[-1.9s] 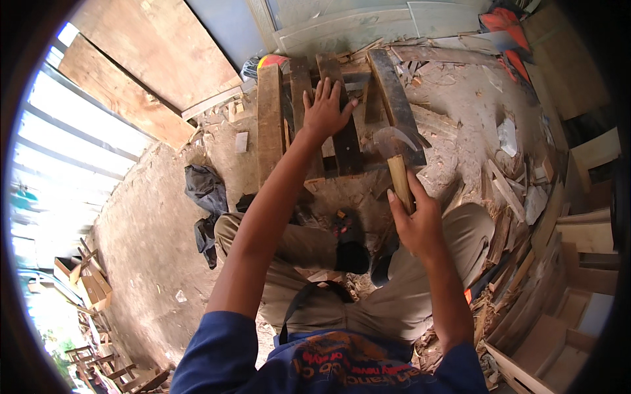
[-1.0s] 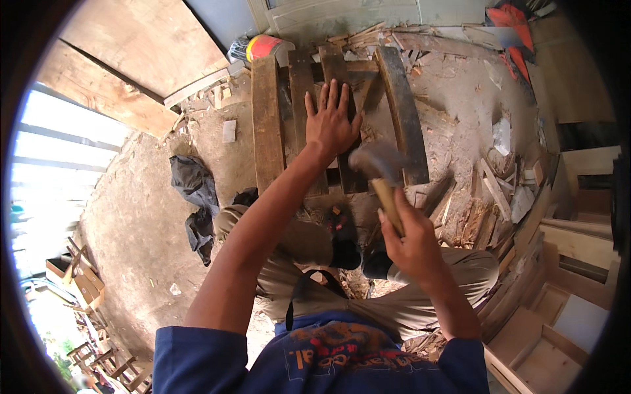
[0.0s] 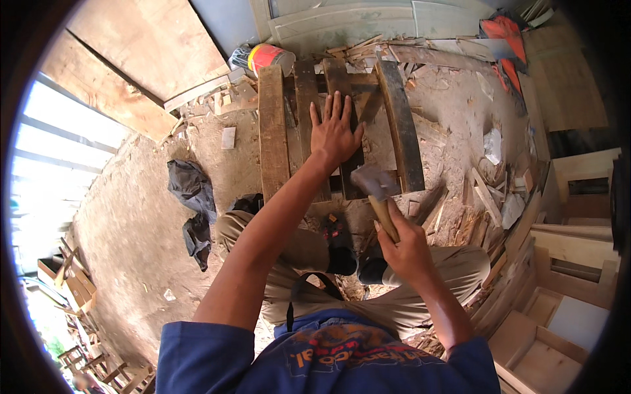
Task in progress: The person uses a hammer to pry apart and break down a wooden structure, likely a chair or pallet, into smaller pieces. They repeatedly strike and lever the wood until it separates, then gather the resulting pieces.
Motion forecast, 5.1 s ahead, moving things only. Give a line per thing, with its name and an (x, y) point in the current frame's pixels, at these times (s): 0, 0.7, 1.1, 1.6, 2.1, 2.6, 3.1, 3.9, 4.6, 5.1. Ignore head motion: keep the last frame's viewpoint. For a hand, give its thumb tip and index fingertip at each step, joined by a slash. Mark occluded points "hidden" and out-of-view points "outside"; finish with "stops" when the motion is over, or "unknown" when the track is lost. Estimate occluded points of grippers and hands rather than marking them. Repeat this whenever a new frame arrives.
claw hammer with wooden handle: (379, 201) (451, 222) (422, 211) (449, 193) (426, 210) (413, 207) (380, 204) (375, 247) (380, 251) (359, 252)
left hand: (362, 125)/(346, 96) (361, 124)/(345, 95) (356, 124)/(340, 95) (354, 124)/(339, 95) (349, 126)/(336, 96) (350, 124)/(336, 96) (347, 119)/(339, 96) (355, 125)/(327, 91) (353, 120)/(328, 95) (228, 200)/(238, 195)
right hand: (380, 227)/(387, 198) (407, 243)/(407, 232) (413, 244)/(408, 216) (435, 239)/(405, 233) (416, 255)/(390, 254) (391, 238)/(382, 248) (379, 227)/(375, 244) (365, 265)/(364, 278) (368, 266)/(370, 280) (347, 265)/(356, 278)

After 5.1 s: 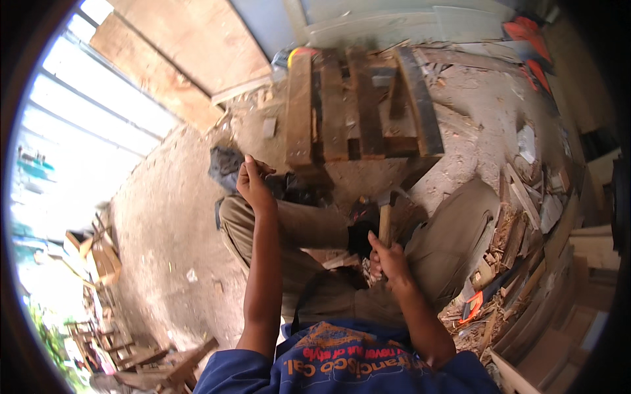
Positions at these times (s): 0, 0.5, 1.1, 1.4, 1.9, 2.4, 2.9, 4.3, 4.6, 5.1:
claw hammer with wooden handle: (385, 221) (361, 223) (380, 228) (364, 222) (350, 222) (368, 226) (365, 221) (375, 40) (371, 38) (381, 38)
small metal nail: hidden hidden hidden hidden (258, 155) (352, 50) (354, 50) (365, 54) stops
left hand: (259, 156)/(270, 155) (296, 190)/(295, 188) (301, 190)/(302, 191) (291, 192)/(291, 192) (257, 157)/(260, 155) (352, 50)/(348, 51) (355, 48)/(351, 47) (362, 56)/(360, 53) stops
right hand: (372, 233)/(380, 252) (351, 240)/(363, 255) (370, 245)/(377, 260) (355, 239)/(365, 254) (341, 236)/(351, 253) (357, 239)/(363, 257) (354, 237)/(363, 256) (375, 48)/(384, 67) (371, 49)/(382, 64) (380, 50)/(386, 66)

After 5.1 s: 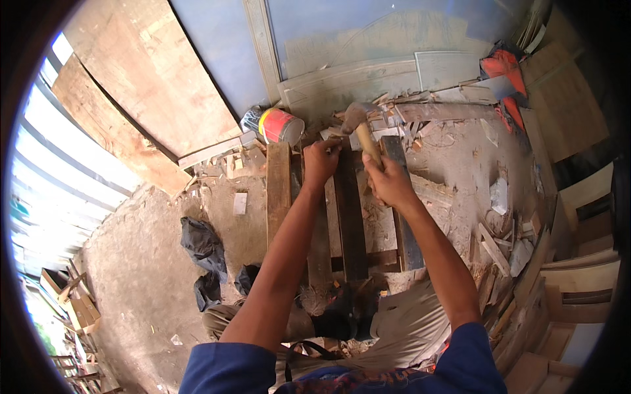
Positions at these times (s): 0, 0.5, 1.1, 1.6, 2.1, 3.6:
claw hammer with wooden handle: (366, 137) (372, 140) (382, 90) (390, 89) (424, 74) (367, 118)
left hand: (338, 147)/(337, 141) (349, 173)/(318, 149) stops
right hand: (364, 156)/(368, 172) (369, 157)/(375, 172) (375, 115)/(376, 134) (377, 122)/(375, 134) (399, 107)/(392, 128) (371, 154)/(371, 175)

